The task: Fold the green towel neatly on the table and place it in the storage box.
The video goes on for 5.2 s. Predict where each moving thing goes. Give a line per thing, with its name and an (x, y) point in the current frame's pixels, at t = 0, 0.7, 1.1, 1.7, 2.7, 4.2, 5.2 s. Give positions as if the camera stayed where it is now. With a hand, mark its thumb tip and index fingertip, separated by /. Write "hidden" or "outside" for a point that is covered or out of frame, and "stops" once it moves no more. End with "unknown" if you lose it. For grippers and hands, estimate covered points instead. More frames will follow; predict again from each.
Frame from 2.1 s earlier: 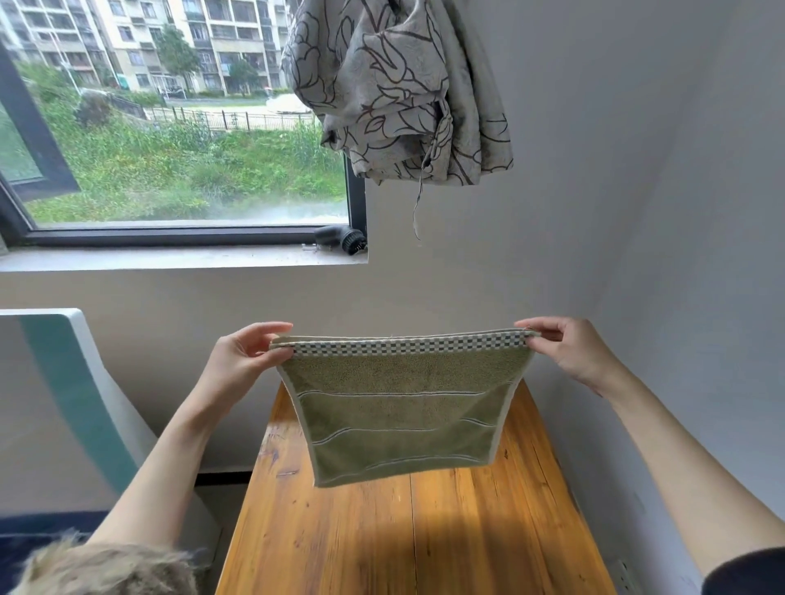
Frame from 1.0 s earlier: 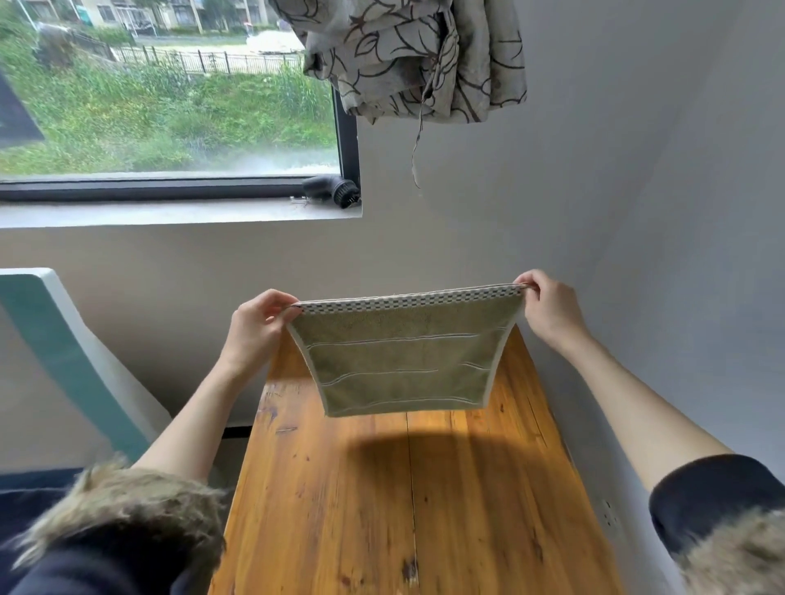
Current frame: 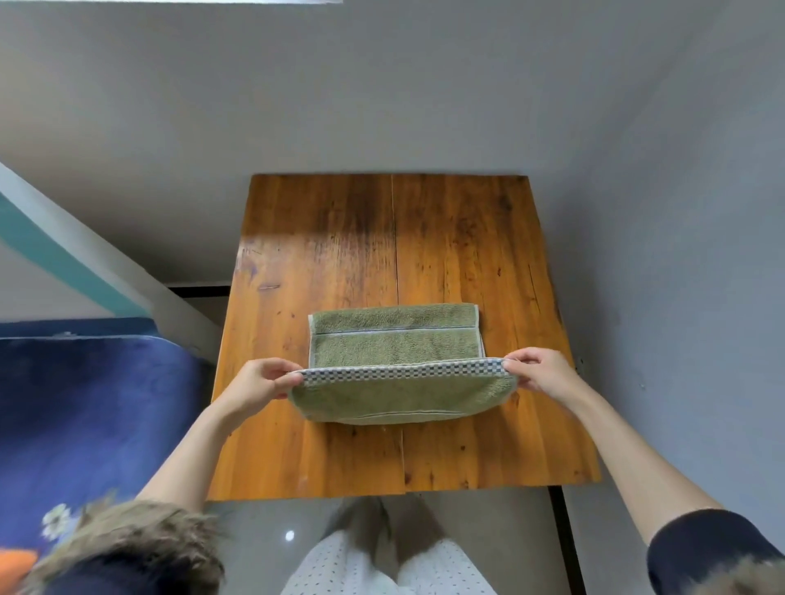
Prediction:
green striped towel: (399, 368) (397, 349) (397, 352) (395, 351) (399, 353) (417, 345) (428, 349)
left hand: (300, 375)/(305, 375) (314, 305)/(315, 309) (318, 308)/(317, 311) (376, 344)/(369, 320) (317, 355)/(302, 354) (411, 321)/(409, 313) (419, 334)/(425, 329)
right hand: (502, 364)/(501, 365) (475, 300)/(475, 301) (465, 298)/(465, 300) (408, 345)/(412, 318) (366, 364)/(373, 338) (451, 371)/(448, 351) (450, 350)/(455, 359)

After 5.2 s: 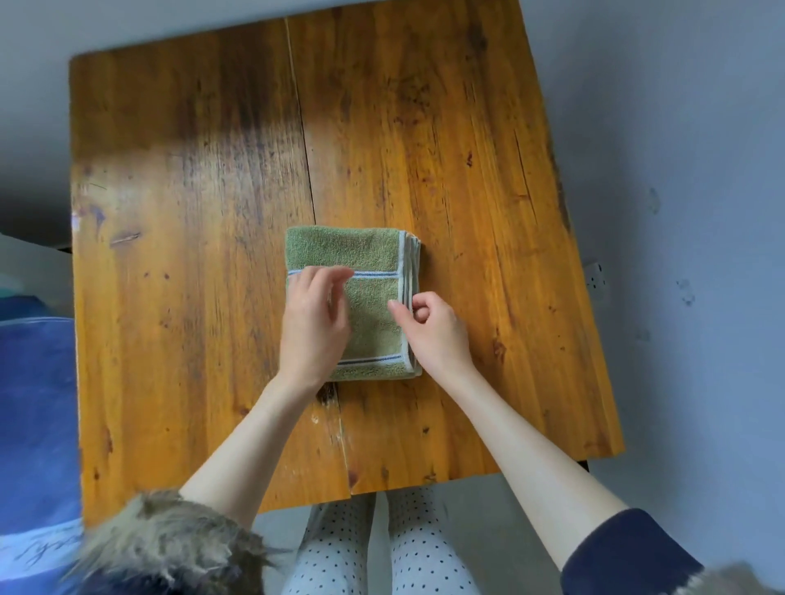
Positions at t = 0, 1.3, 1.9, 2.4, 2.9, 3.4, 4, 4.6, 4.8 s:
green striped towel: (356, 303) (349, 298) (336, 301) (339, 304) (321, 339) outside hidden outside outside
left hand: (336, 284)/(348, 273) (358, 294)/(349, 250) (287, 285)/(269, 251) (309, 299)/(296, 263) (284, 334)/(271, 295) outside outside outside outside
right hand: (391, 300)/(403, 310) (378, 286)/(388, 245) (417, 291)/(436, 278) (395, 301)/(402, 302) (382, 314)/(383, 299) (56, 419)/(29, 405) outside outside outside

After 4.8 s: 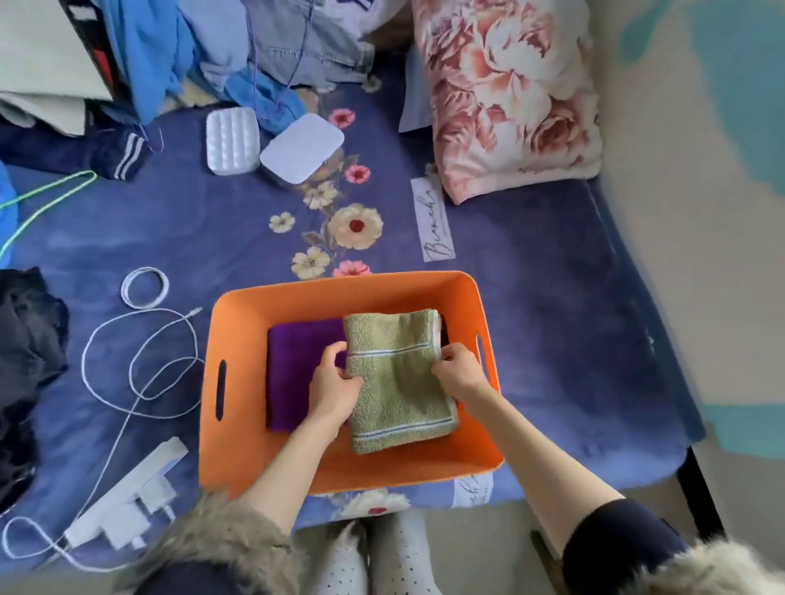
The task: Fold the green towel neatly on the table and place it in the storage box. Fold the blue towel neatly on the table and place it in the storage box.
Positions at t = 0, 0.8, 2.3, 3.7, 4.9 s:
green striped towel: (397, 380) (403, 361) stops
left hand: (358, 381)/(351, 345) (391, 384)/(384, 336) (530, 519)/(545, 435) unknown
right hand: (439, 367)/(430, 359) (426, 371)/(432, 326) (561, 563)/(612, 537) unknown

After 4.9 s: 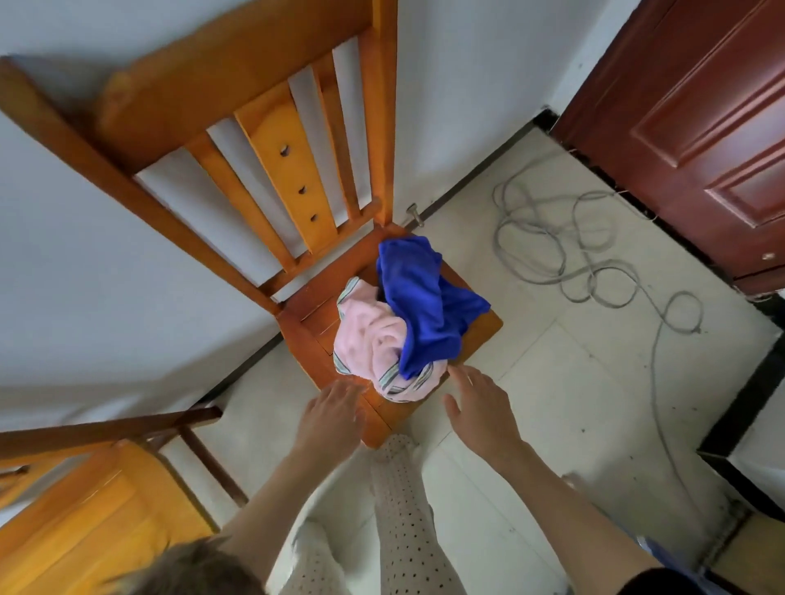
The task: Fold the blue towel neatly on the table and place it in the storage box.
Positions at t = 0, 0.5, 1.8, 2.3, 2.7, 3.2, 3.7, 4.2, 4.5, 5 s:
blue towel: (426, 304) (424, 296) (391, 113) outside hidden hidden hidden hidden hidden hidden
left hand: (366, 399)/(368, 374) (391, 373)/(389, 358) unknown
right hand: (443, 390)/(447, 358) (434, 377)/(434, 364) outside unknown

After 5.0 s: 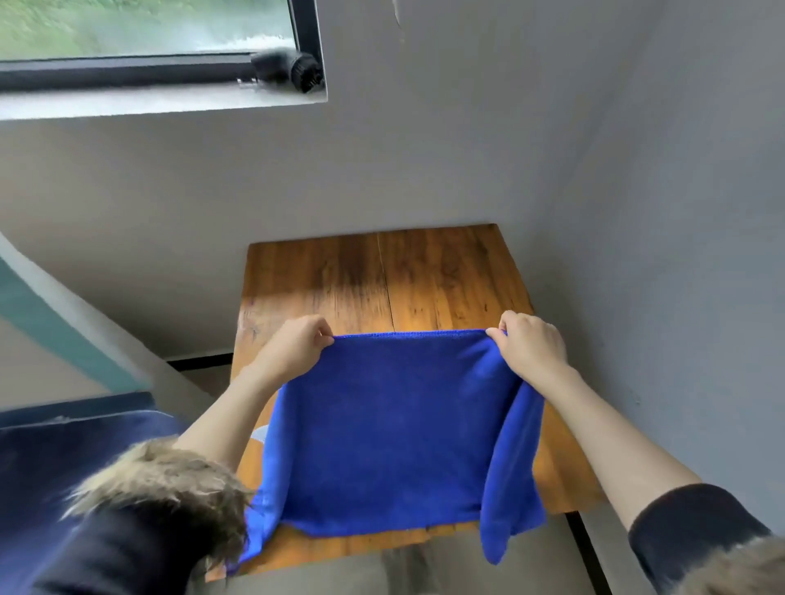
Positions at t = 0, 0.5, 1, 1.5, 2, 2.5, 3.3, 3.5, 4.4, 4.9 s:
blue towel: (402, 436) (408, 385) (398, 386) (372, 384) (362, 376) (367, 381) (386, 371) (389, 370) (409, 370) (419, 370)
left hand: (322, 331)/(326, 337) (317, 343)/(321, 336) (305, 363)/(301, 357) (263, 332)/(255, 317) (305, 365)/(295, 331) (356, 352)/(348, 327) (448, 380)/(435, 338) (464, 345)/(452, 327) (466, 368)/(461, 322) (493, 370)/(493, 317)
right hand: (492, 321)/(507, 331) (436, 328)/(436, 318) (355, 381)/(369, 339) (354, 385)/(368, 336) (330, 387)/(346, 336) (425, 356)/(437, 337) (523, 325)/(523, 335) (542, 341)/(534, 343) (544, 313)/(546, 314) (564, 294)/(558, 297)

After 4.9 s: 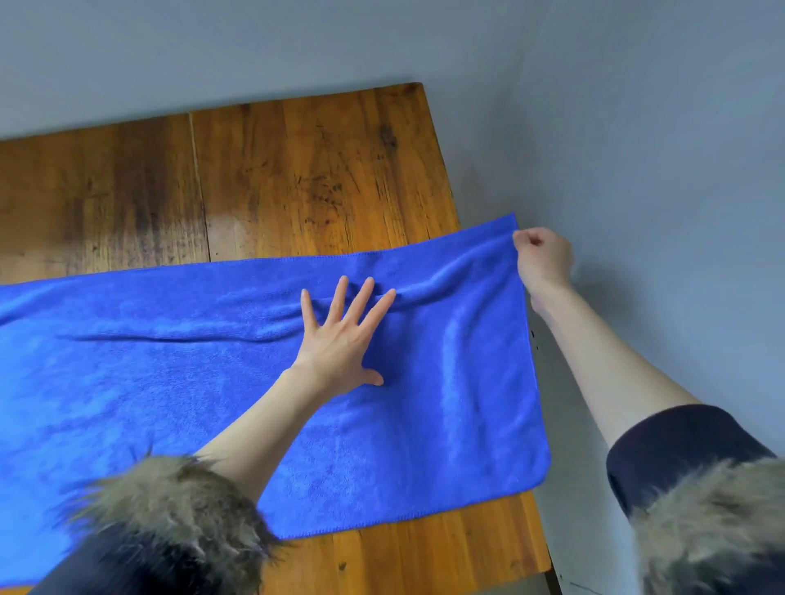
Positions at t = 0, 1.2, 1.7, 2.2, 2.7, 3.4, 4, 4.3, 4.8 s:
blue towel: (251, 395) (272, 380) (199, 410) (187, 407) (121, 441) outside (63, 438) (119, 425) (221, 433)
left hand: (385, 376)/(389, 285) (398, 370)/(400, 310) (350, 401)/(356, 387) (364, 393)/(359, 405) (210, 403)/(225, 406) outside outside (40, 429)/(63, 401) (168, 386)/(177, 353)
right hand: (519, 231)/(510, 235) (516, 323)/(517, 328) (405, 319)/(398, 328) (456, 288)/(447, 281) (292, 244)/(293, 246) outside (90, 364)/(75, 307) (154, 363)/(152, 302) (284, 391)/(307, 363)

